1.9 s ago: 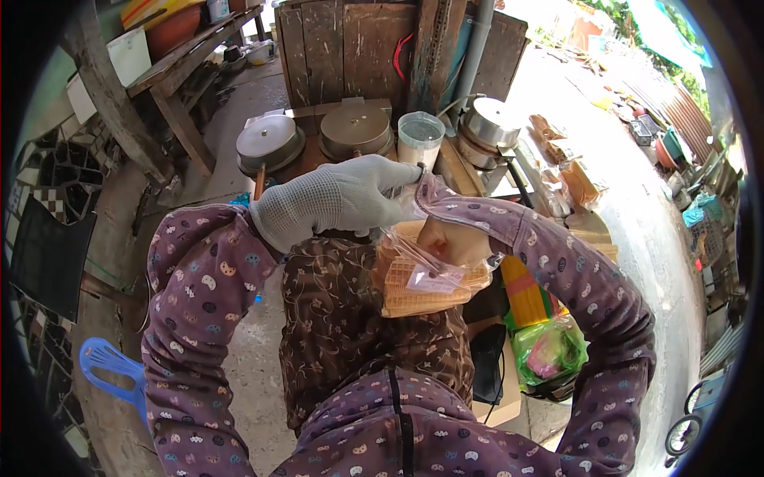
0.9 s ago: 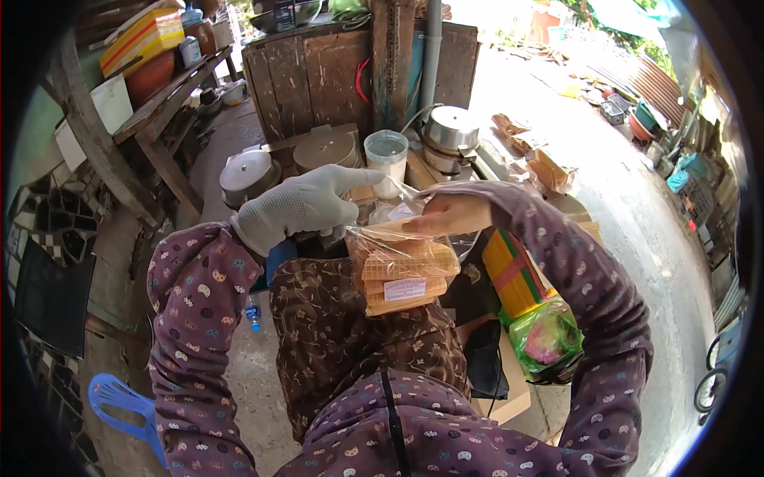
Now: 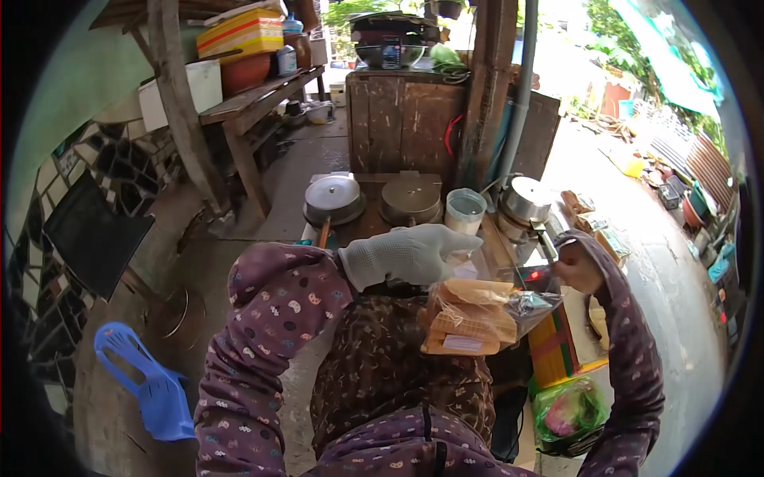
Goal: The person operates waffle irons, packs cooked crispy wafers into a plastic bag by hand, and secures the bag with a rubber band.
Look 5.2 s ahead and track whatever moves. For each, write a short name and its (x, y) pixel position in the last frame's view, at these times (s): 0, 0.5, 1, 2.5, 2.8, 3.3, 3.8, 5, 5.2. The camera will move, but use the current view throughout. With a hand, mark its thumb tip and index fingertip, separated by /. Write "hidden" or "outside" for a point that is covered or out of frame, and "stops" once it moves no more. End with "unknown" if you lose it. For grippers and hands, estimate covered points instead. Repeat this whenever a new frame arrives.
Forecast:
clear plastic bag of wafers: (475, 312) (476, 359) (476, 379) (533, 405) (528, 406) (523, 392) (505, 390) (487, 382) (485, 386)
left hand: (442, 264)/(485, 240) (428, 308)/(484, 285) (426, 342)/(478, 322) (512, 399)/(516, 395) (524, 388)/(525, 377) (526, 364)/(525, 362) (500, 379)/(497, 378) (448, 343)/(479, 337) (440, 341)/(460, 344)
right hand: (557, 268)/(565, 265) (576, 312)/(583, 324) (573, 350)/(576, 350) (578, 396)/(589, 364) (577, 402)/(587, 371) (570, 386)/(573, 367) (566, 378)/(568, 367) (589, 382)/(592, 376) (587, 384)/(590, 379)

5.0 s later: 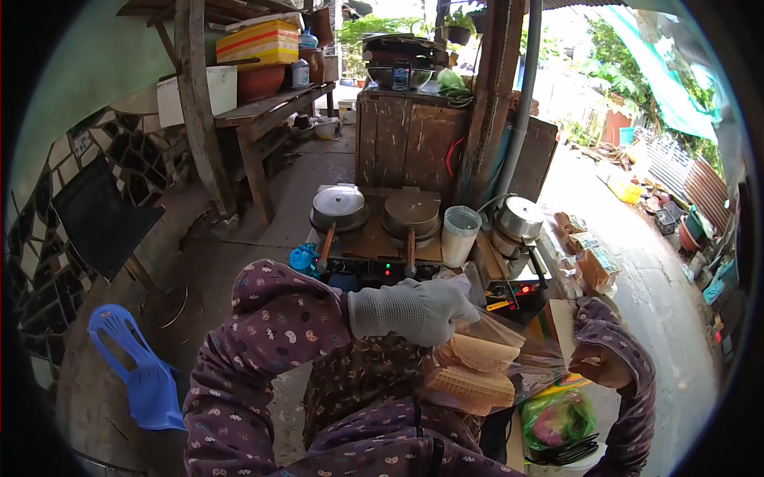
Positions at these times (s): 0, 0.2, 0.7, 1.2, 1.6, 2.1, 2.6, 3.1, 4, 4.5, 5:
clear plastic bag of wafers: (475, 364) (474, 366) (474, 364) (477, 365) (491, 377) (500, 379) (484, 384) (481, 383) (482, 383) (487, 386) (505, 380)
left hand: (440, 322)/(468, 321) (433, 319)/(451, 325) (419, 320)/(416, 316) (408, 324)/(408, 316) (484, 371)/(493, 356) (500, 360)/(493, 352) (501, 359)/(504, 341) (498, 351)/(495, 342) (498, 361)/(495, 345) (501, 367)/(496, 354) (501, 361)/(493, 353)
right hand: (572, 370)/(574, 364) (571, 371)/(573, 367) (569, 365)/(572, 360) (562, 366)/(564, 357) (564, 367)/(566, 356) (572, 357)/(575, 337) (512, 350)/(515, 322) (515, 343)/(513, 320) (503, 352)/(504, 338) (502, 358)/(507, 340) (548, 381)/(561, 347)

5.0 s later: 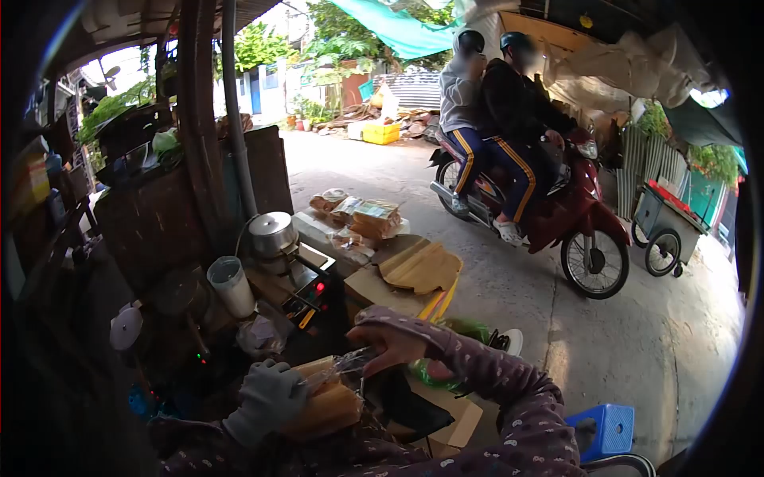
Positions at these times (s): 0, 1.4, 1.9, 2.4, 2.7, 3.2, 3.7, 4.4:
clear plastic bag of wafers: (325, 399) (294, 399) (299, 413) (282, 406) (280, 400) (301, 404) (303, 407) (273, 402)
left hand: (306, 387)/(295, 385) (283, 371)/(277, 368) (300, 378)/(295, 372) (261, 376)/(254, 357) (223, 381)/(212, 353) (284, 388)/(268, 364) (290, 375)/(286, 363) (217, 364)/(204, 351)
right hand: (363, 371)/(350, 335) (306, 363)/(295, 359) (309, 387)/(293, 379) (297, 377)/(293, 375) (303, 375)/(297, 372) (307, 374)/(300, 372) (313, 379)/(286, 371) (297, 372)/(295, 369)

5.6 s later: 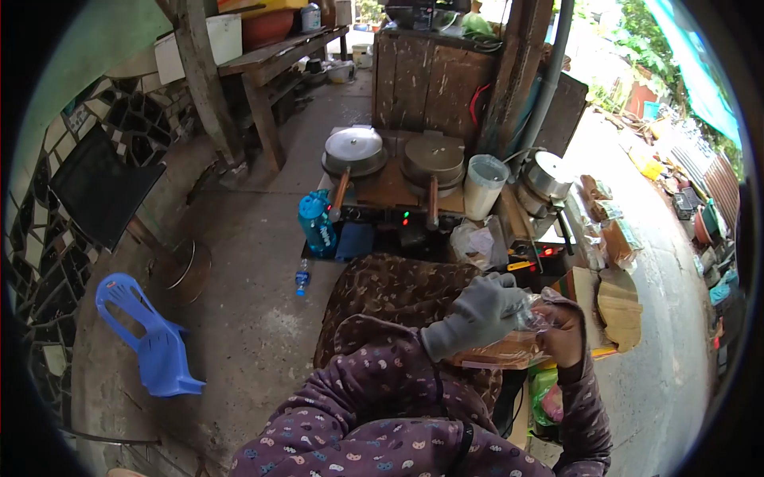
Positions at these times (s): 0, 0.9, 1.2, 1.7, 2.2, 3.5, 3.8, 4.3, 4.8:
clear plastic bag of wafers: (504, 346) (514, 336) (529, 313) (518, 330) (541, 306) (600, 344) (600, 323) (562, 217) (505, 158)
left hand: (519, 316)/(520, 303) (556, 296)/(556, 276) (516, 285)/(529, 248) (540, 298)/(539, 288) (585, 271)/(579, 257) (461, 249)/(458, 247) (468, 242)/(465, 242) (588, 236)/(585, 232) (538, 155)/(544, 152)
right hand: (536, 325)/(529, 310) (539, 304)/(534, 293) (545, 290)/(539, 287) (539, 309)/(531, 294) (567, 289)/(562, 286) (636, 357)/(636, 354) (633, 332)/(633, 330) (595, 229)/(594, 232) (535, 145)/(533, 156)

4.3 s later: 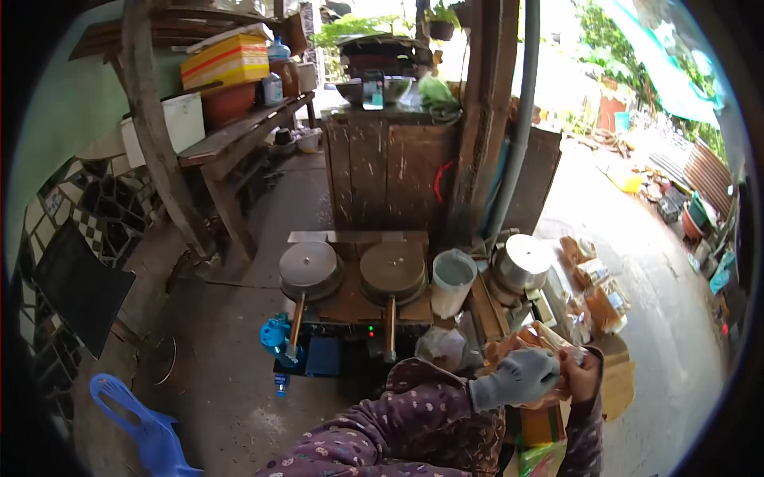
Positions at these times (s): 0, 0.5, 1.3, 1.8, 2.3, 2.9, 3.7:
clear plastic bag of wafers: (525, 353) (457, 301) (478, 267) (329, 273) (514, 277) (432, 275) (498, 330)
left hand: (551, 379)/(548, 373) (490, 319)/(497, 312) (410, 242)/(417, 235) (459, 206)/(449, 190) (465, 291)/(480, 263) (420, 216)/(408, 176) (478, 345)/(492, 311)
right hand: (564, 357)/(564, 357) (493, 281)/(491, 293) (501, 237)/(508, 244) (408, 208)/(420, 221) (500, 232)/(515, 233) (471, 274)/(465, 245) (497, 290)/(508, 286)

